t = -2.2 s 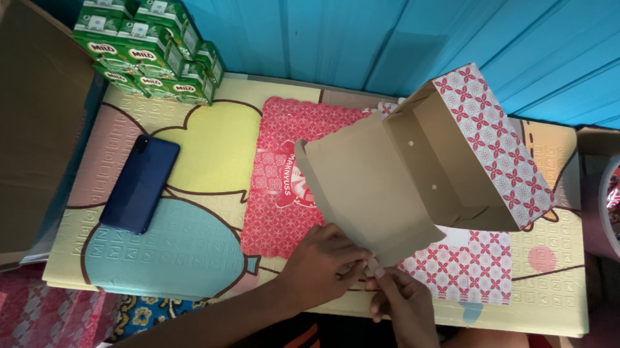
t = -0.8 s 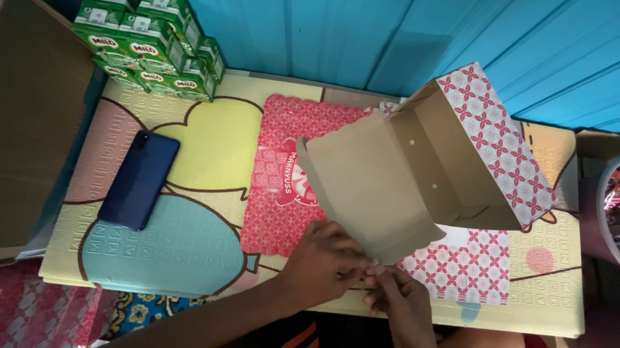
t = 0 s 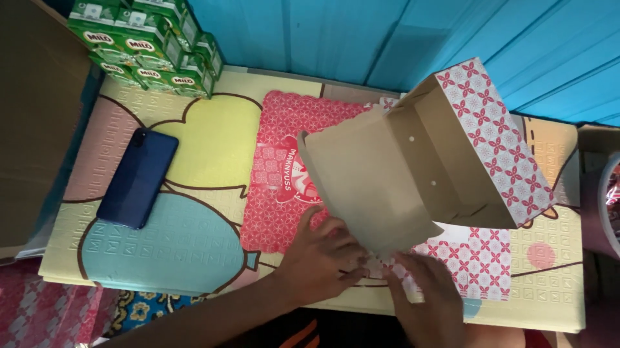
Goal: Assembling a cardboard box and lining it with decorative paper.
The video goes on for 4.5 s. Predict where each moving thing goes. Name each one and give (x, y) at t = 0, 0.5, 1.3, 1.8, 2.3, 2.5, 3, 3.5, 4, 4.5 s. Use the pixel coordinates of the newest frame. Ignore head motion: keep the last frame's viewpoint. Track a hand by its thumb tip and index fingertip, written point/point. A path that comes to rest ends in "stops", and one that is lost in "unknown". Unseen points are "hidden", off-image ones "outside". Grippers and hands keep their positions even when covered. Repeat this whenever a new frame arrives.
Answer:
red and white patterned cardboard box: (426, 168) (426, 166) (422, 169) (425, 171) (423, 169) (426, 170) (426, 170) (430, 165) (427, 159) (421, 156)
left hand: (363, 271)/(365, 256) (361, 265)/(365, 259) (362, 264)/(356, 261) (364, 270)/(365, 262) (361, 268)/(359, 268) (362, 267)/(359, 266) (361, 265)/(357, 263) (348, 238)/(357, 217) (286, 151)/(303, 143) (280, 161)/(296, 153)
right hand: (387, 276)/(393, 258) (382, 270)/(376, 254) (380, 274)/(373, 259) (378, 273)/(373, 262) (379, 268)/(372, 261) (377, 267)/(374, 259) (378, 264)/(410, 223) (369, 269)/(389, 238) (336, 253)/(343, 231) (346, 249)/(343, 235)

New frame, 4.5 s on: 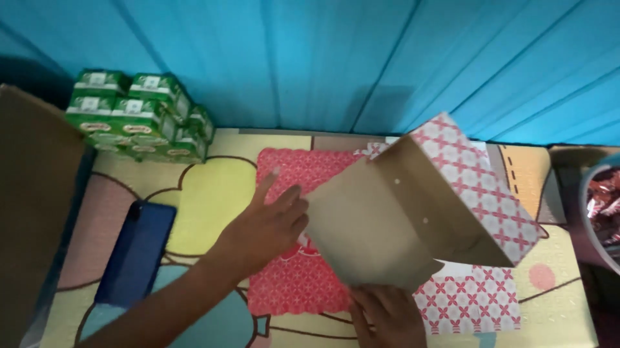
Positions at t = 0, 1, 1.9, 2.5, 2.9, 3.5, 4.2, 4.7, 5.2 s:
red and white patterned cardboard box: (418, 206) (362, 235) (352, 229) (346, 223) (346, 221) (349, 225) (342, 221) (347, 221) (345, 217)
left hand: (284, 224)/(298, 214) (405, 344)/(403, 342) (404, 305)/(410, 294) (410, 321)/(412, 314) (410, 323)/(411, 315) (412, 319)/(420, 303) (414, 299)/(416, 288) (413, 297)/(426, 284) (412, 295)/(418, 284)
right hand: (357, 304)/(353, 291) (461, 284)/(454, 266) (440, 322)/(437, 307) (445, 310)/(438, 299) (445, 304)/(439, 300) (446, 303)/(445, 302) (420, 298)/(425, 278) (433, 312)/(425, 299) (414, 307)/(405, 302)

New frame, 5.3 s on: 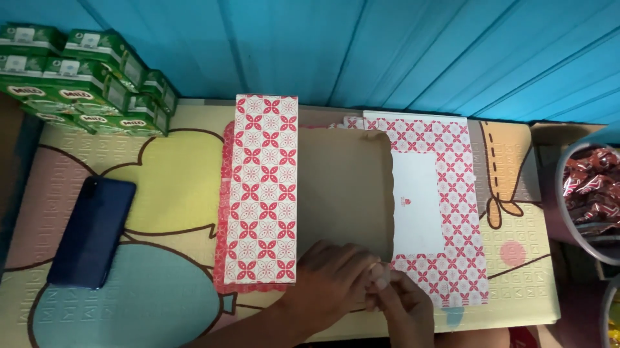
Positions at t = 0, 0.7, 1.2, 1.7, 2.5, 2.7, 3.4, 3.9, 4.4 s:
left hand: (370, 271)/(374, 261) (361, 275)/(367, 268) (360, 279)/(369, 270) (366, 283)/(369, 272) (365, 283)/(371, 269) (361, 283)/(370, 271) (368, 278)/(372, 267) (367, 279)/(372, 266) (371, 274)/(371, 265)
right hand: (380, 283)/(373, 279) (379, 281)/(371, 281) (380, 280)/(373, 279) (378, 278)/(370, 277) (379, 278)/(370, 277) (384, 279)/(373, 278) (383, 282)/(395, 262) (388, 276)/(392, 261) (387, 278)/(391, 265)

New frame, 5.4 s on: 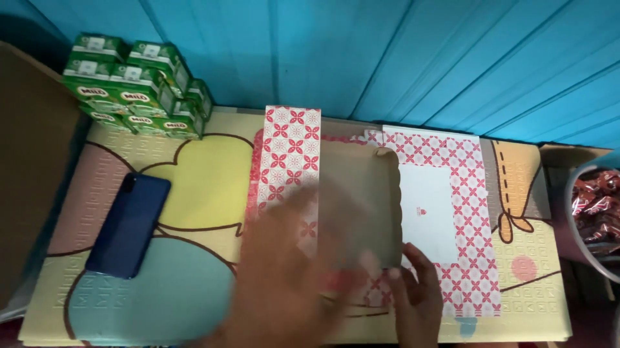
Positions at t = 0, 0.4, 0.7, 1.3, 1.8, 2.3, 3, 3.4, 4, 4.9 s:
red and white patterned cardboard box: (327, 198) (324, 196) (345, 191) (352, 211) (354, 206) (348, 196) (351, 206) (348, 212) (341, 208) (347, 229)
left hand: (368, 251)/(347, 217) (270, 223)/(225, 153) (282, 285)/(219, 197) (267, 251)/(253, 206) (273, 188)/(271, 167) (269, 178)/(271, 176) (256, 186)/(270, 164) (254, 215)/(272, 173) (291, 247)/(295, 197) (313, 269)/(320, 225)
right hand: (395, 277)/(404, 250) (393, 250)/(405, 225) (444, 196)/(461, 168) (438, 180)/(451, 139) (437, 167)/(410, 166) (429, 168)/(412, 170) (411, 184)/(410, 172) (403, 206)/(396, 169) (413, 220)/(399, 180) (405, 264)/(404, 220)

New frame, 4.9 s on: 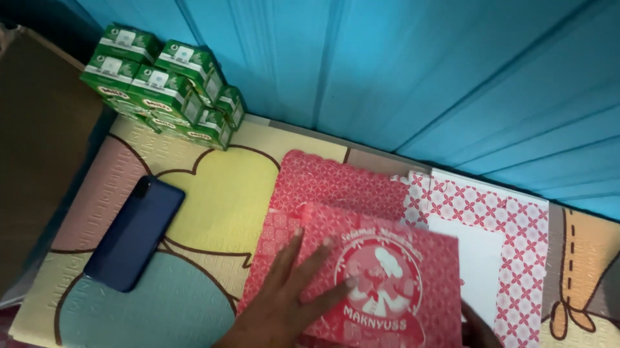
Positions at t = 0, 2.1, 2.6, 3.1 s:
red and white patterned cardboard box: (378, 285) outside outside outside
left hand: (334, 329)/(351, 284) outside outside outside

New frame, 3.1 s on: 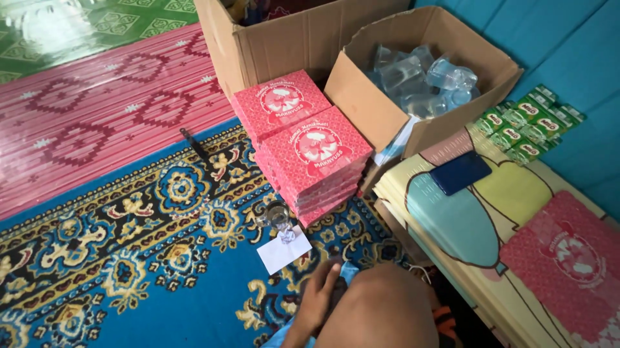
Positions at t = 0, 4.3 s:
dark blue smartphone: (459, 173) outside
left hand: (337, 270)/(340, 266) outside
right hand: (496, 323)/(511, 313) outside

